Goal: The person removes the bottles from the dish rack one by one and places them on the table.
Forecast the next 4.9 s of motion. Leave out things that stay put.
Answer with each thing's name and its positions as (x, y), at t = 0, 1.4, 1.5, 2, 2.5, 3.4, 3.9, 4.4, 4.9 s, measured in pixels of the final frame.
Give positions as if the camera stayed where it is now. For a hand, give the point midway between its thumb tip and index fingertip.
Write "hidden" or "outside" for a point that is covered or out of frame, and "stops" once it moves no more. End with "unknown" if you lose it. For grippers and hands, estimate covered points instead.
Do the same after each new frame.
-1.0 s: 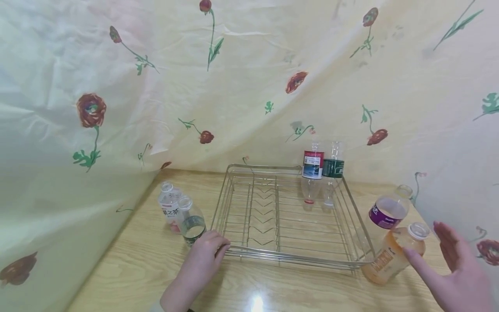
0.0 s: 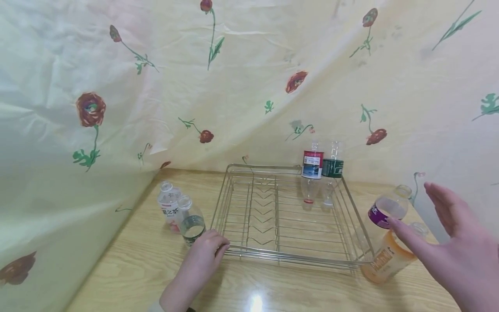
right hand: (419, 203) (340, 179) (337, 179) (318, 179) (315, 177) (310, 181) (310, 181) (307, 178) (309, 175)

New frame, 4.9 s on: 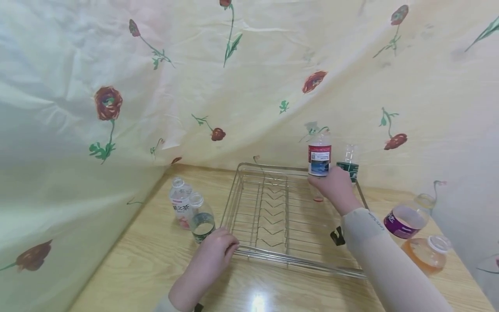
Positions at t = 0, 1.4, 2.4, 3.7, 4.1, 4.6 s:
clear bottle with red and blue label: (319, 171) (311, 164) (311, 195) (312, 232) (309, 242) (300, 249)
left hand: (246, 247) (247, 248) (251, 243) (260, 230) (269, 230) (280, 245)
right hand: (322, 178) (315, 174) (317, 203) (323, 236) (320, 246) (315, 252)

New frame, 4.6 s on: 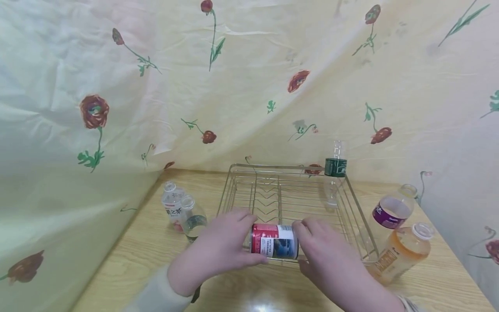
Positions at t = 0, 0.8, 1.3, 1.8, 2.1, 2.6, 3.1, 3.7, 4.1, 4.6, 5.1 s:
clear bottle with red and blue label: (287, 243) (282, 245) (266, 243) (258, 241) (251, 239) (241, 235) (223, 241) (204, 250) stops
left hand: (271, 241) (267, 251) (255, 247) (248, 249) (242, 247) (235, 248) (229, 256) (218, 258) (215, 260) stops
right hand: (305, 246) (299, 248) (312, 232) (334, 230) (347, 232) (348, 251) (343, 259) (345, 262) (347, 264) stops

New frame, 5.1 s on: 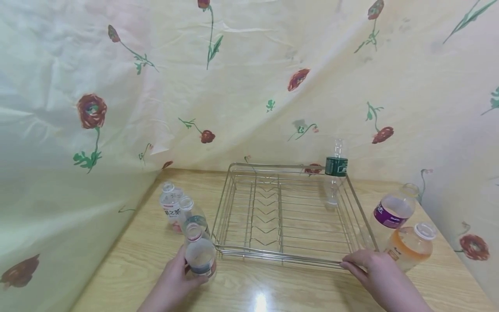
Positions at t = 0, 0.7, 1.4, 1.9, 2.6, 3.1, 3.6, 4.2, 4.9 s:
left hand: (213, 259) (202, 254) (194, 232) (200, 214) (223, 203) (250, 204) (280, 201) (308, 187) (327, 180)

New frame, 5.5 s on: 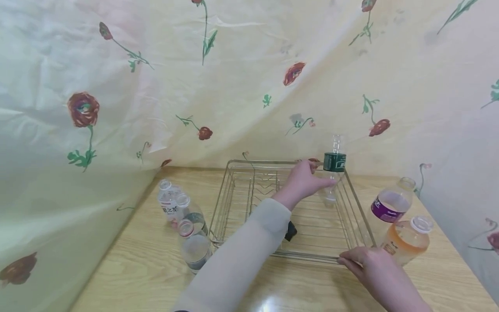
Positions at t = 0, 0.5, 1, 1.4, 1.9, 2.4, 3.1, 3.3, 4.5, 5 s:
clear bottle with dark green label: (334, 169) (334, 169) (334, 169) (334, 168) (335, 167) (335, 167) (332, 164) (336, 162) (311, 192) (296, 206)
left hand: (336, 173) (335, 174) (334, 174) (338, 175) (345, 177) (345, 177) (337, 172) (339, 171) (305, 200) (289, 209)

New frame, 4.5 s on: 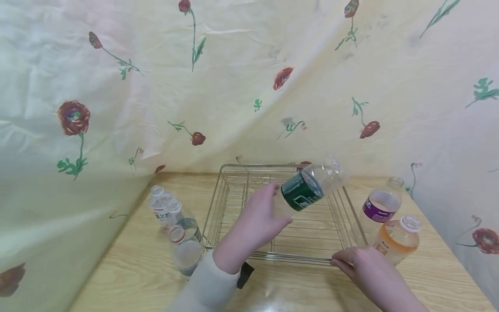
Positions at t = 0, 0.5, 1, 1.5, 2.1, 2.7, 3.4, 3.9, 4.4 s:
clear bottle with dark green label: (296, 194) (284, 208) (280, 217) (289, 228) (295, 236) (312, 226) (361, 204) hidden hidden
left hand: (295, 202) (281, 212) (275, 220) (280, 230) (285, 237) (261, 227) (250, 252) (247, 253) unknown
right hand: (339, 265) (338, 256) (340, 230) (318, 228) (318, 238) (336, 227) (387, 216) unknown

